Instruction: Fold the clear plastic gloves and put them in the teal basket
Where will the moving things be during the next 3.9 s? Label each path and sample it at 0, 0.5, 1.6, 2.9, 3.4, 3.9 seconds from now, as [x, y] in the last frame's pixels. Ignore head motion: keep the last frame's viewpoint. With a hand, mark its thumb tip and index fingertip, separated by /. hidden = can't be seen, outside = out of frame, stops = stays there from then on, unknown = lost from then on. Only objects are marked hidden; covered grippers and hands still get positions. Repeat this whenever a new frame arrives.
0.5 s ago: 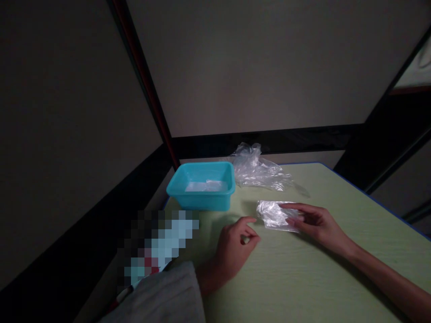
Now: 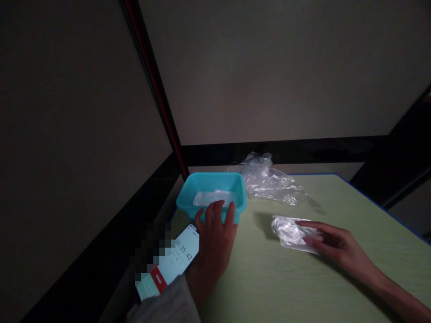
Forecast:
folded clear plastic glove: [296, 233] [299, 234] [279, 221] [252, 218] [251, 227] [251, 226]
teal plastic basket: [213, 196] [214, 197] [254, 222] [260, 224] stops
left hand: [230, 218]/[233, 205] [219, 213]/[216, 211] [251, 244]/[253, 249] [255, 245]/[257, 251] stops
right hand: [303, 237]/[293, 227] [305, 237]/[295, 227] [292, 213]/[268, 194] [251, 198]/[243, 199] [237, 211]/[227, 210] [232, 210]/[228, 205]

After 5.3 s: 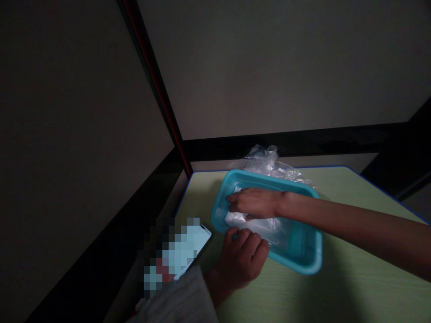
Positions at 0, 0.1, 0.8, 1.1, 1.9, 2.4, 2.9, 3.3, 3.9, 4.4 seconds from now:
right hand: [247, 218]/[234, 215] [242, 214]/[236, 218] [251, 223]/[236, 216] [255, 223]/[230, 212] [263, 210]/[241, 209] [251, 227]/[242, 208] [248, 215]/[236, 218] [249, 223]/[247, 229] [250, 229]/[236, 227] [261, 217]/[238, 219]

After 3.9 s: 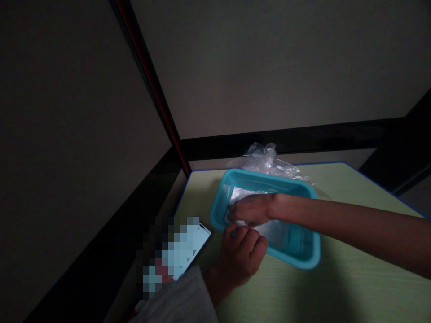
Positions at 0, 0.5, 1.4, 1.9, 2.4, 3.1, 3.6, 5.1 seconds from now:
folded clear plastic glove: [261, 227] [255, 221] [252, 212] [230, 200] [231, 205] stops
teal plastic basket: [265, 219] [265, 219] [255, 211] [226, 199] [223, 203] [226, 206] stops
clear plastic glove: hidden hidden hidden hidden hidden hidden [282, 183] [283, 217]
left hand: [261, 239]/[263, 244] [261, 239]/[261, 245] [257, 231]/[255, 233] [233, 212]/[231, 209] [237, 217]/[238, 214] [290, 290]/[300, 308] [271, 264]/[279, 238] [258, 240]/[252, 221]
right hand: [248, 227]/[235, 225] [259, 214]/[236, 217] [263, 194]/[238, 184] [301, 190]/[283, 176] [320, 206]/[308, 198] [278, 198]/[270, 191] [272, 189]/[268, 184] [306, 227]/[304, 233]

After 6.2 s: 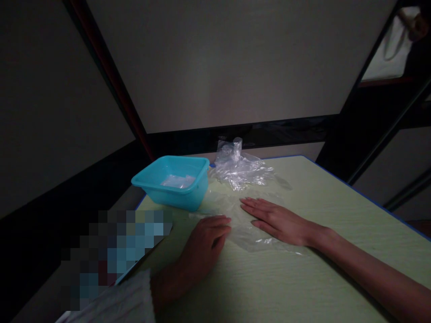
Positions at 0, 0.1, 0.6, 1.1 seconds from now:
left hand: [224, 233]/[237, 232] [226, 234]/[239, 235] [236, 249]/[248, 257] [233, 242]/[238, 249]
right hand: [252, 224]/[238, 208] [252, 224]/[238, 208] [252, 228]/[239, 209] [248, 246]/[248, 253]

